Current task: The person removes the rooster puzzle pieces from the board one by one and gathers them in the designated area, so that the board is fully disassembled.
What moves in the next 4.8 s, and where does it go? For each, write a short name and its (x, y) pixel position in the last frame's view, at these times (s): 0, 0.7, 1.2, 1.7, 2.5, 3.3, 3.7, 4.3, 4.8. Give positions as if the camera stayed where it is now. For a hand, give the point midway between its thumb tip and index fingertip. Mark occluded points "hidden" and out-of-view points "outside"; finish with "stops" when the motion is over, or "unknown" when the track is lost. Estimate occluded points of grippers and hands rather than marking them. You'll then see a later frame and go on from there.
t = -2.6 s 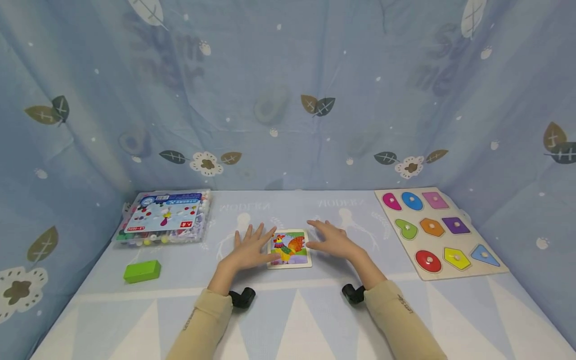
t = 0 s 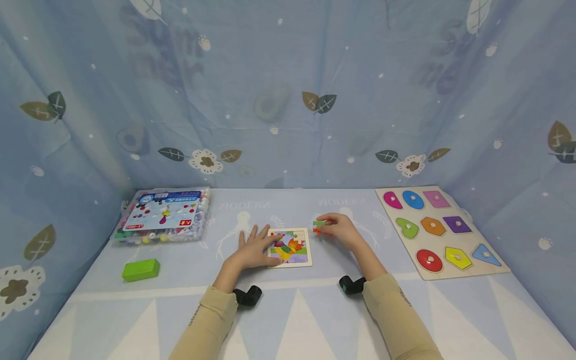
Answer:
green and red rooster tail puzzle piece: (320, 227) (336, 226) (349, 224) (362, 222) (374, 224) (380, 226) (380, 226) (380, 226) hidden
right hand: (315, 225) (336, 223) (350, 220) (363, 221) (377, 223) (383, 227) (382, 229) (381, 229) (369, 217)

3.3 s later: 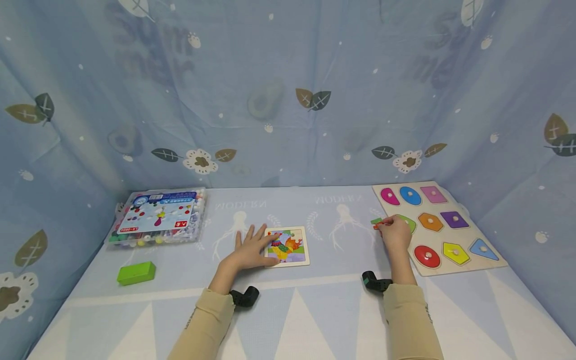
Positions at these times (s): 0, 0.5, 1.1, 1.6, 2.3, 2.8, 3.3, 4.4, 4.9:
right hand: (381, 224) (380, 226) (378, 227) (366, 215) (347, 214) (328, 216) (312, 219) (290, 236) (288, 236)

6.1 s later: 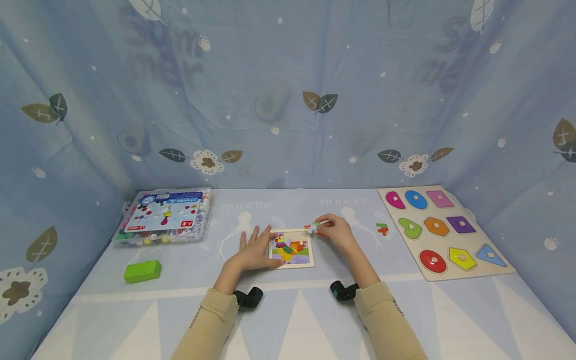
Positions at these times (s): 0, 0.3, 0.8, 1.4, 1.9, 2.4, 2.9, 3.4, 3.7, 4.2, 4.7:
light blue and green puzzle piece with red tip: (311, 229) (322, 227) (335, 225) (351, 225) (361, 227) (365, 227) stops
right hand: (313, 226) (325, 225) (339, 222) (355, 221) (365, 223) (370, 224) (372, 223) (367, 218) (358, 216) (329, 217) (307, 221)

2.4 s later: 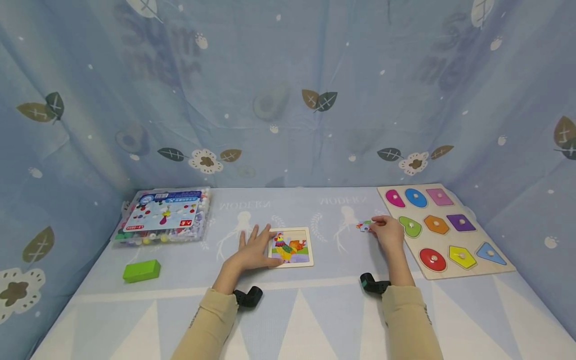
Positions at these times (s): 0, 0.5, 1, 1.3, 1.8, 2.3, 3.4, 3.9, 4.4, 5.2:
right hand: (370, 223) (372, 221) (366, 217) (357, 215) (329, 216) (307, 220) (280, 241) (279, 239) (277, 234) (277, 242)

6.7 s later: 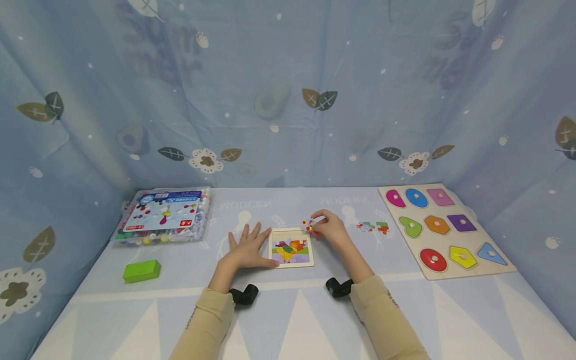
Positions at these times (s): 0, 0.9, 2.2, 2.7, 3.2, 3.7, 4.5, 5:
rooster head puzzle piece: (309, 227) (329, 223) (351, 225) (350, 226) hidden hidden (351, 226) (351, 226)
right hand: (309, 224) (331, 220) (354, 219) (354, 221) (344, 220) (320, 227) (302, 248) (302, 245)

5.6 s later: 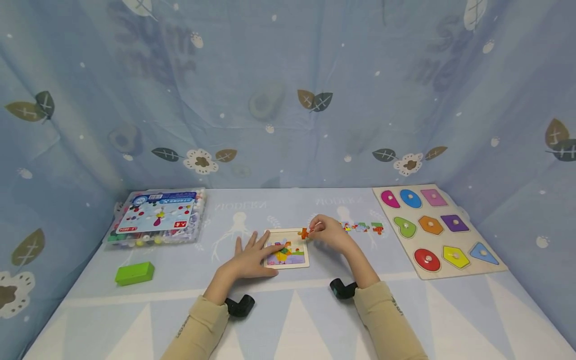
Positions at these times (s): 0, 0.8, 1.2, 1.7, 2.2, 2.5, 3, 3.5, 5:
orange tail feather puzzle piece: (305, 234) (344, 230) (357, 231) (373, 235) (380, 239) stops
right hand: (307, 233) (347, 230) (360, 227) (377, 233) (384, 235) (384, 232) (366, 220) (343, 219) (284, 246)

